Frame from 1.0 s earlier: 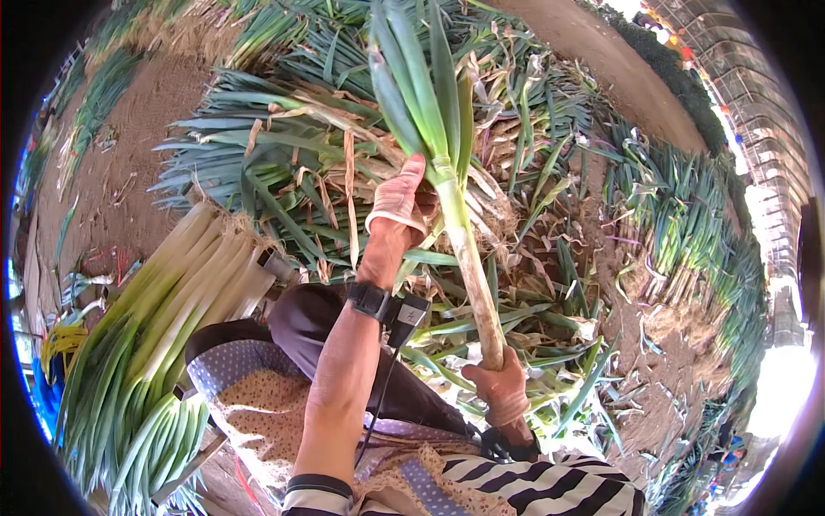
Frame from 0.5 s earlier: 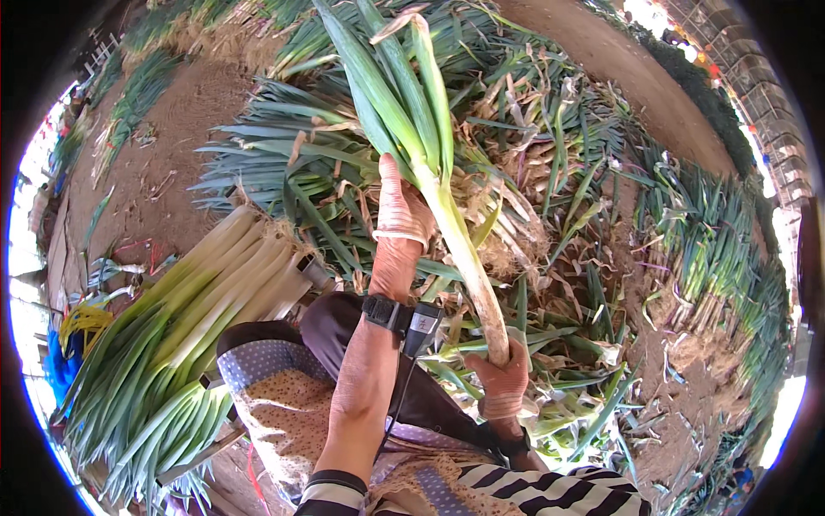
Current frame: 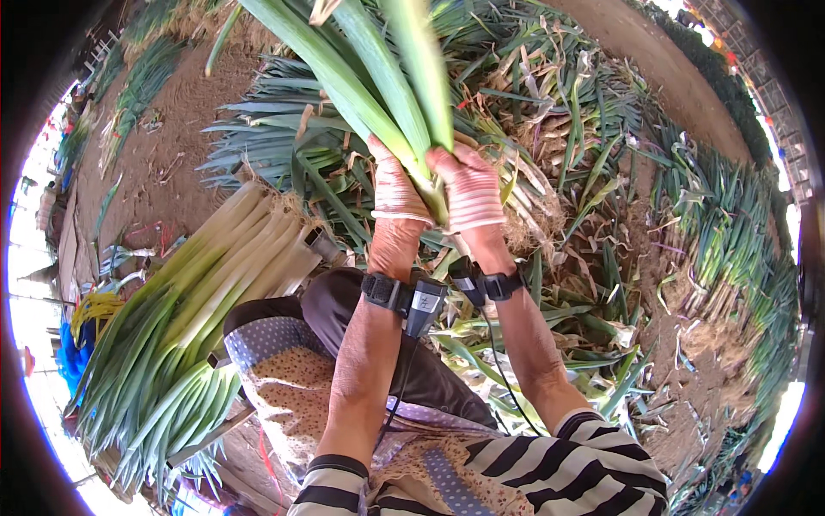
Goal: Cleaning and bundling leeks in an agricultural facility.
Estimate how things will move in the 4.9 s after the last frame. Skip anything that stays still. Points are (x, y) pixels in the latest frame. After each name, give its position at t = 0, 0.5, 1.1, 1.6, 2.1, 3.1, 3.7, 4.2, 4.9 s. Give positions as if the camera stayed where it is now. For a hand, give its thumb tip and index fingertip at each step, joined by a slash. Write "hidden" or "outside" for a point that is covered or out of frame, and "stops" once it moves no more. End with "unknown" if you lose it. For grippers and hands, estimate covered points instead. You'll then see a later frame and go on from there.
large leek with green leaves: (425, 181) (404, 159) (466, 106) (482, 90) (363, 159) (369, 200) (362, 176) (438, 152) (415, 162)
blue-green outer leek leaf: hidden hidden hidden hidden hidden hidden hidden (343, 82) (278, 106)
left hand: (366, 134)/(425, 127) (372, 139)/(415, 147) (455, 169)/(459, 192) (433, 153)/(441, 168) (293, 148)/(381, 124) (280, 150)/(351, 133) (279, 149)/(377, 131) (394, 143)/(417, 141) (391, 155)/(386, 135)
right hand: (438, 161)/(438, 152) (532, 297)/(530, 285) (481, 250)/(484, 242) (513, 241)/(531, 228) (448, 286)/(467, 263) (489, 302)/(489, 307) (569, 346)/(583, 331) (472, 281)/(497, 265) (475, 280)/(501, 262)

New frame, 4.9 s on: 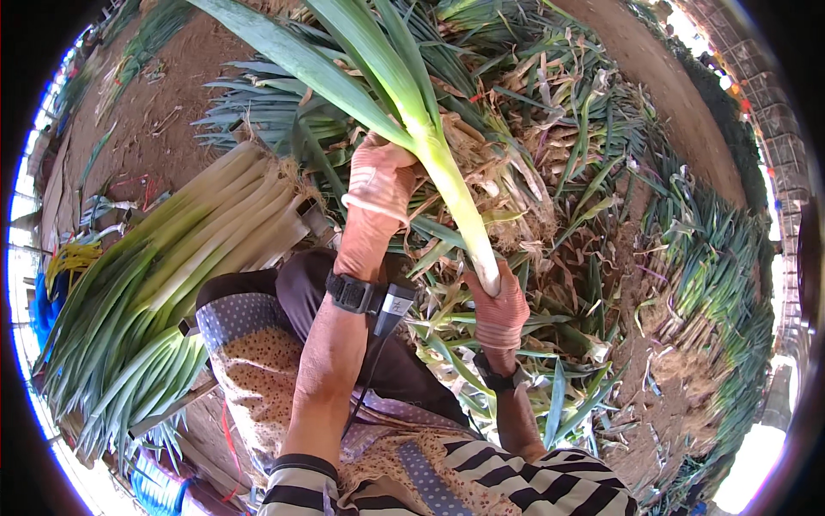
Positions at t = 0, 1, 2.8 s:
large leek with green leaves: (432, 148) (394, 142) (412, 192)
blue-green outer leek leaf: (303, 64) (543, 306) (511, 302)
left hand: (411, 137)/(409, 116) (510, 248)/(520, 236) (400, 143)/(411, 144)
right hand: (470, 278)/(499, 263) (463, 261)/(475, 250) (432, 173)/(454, 149)

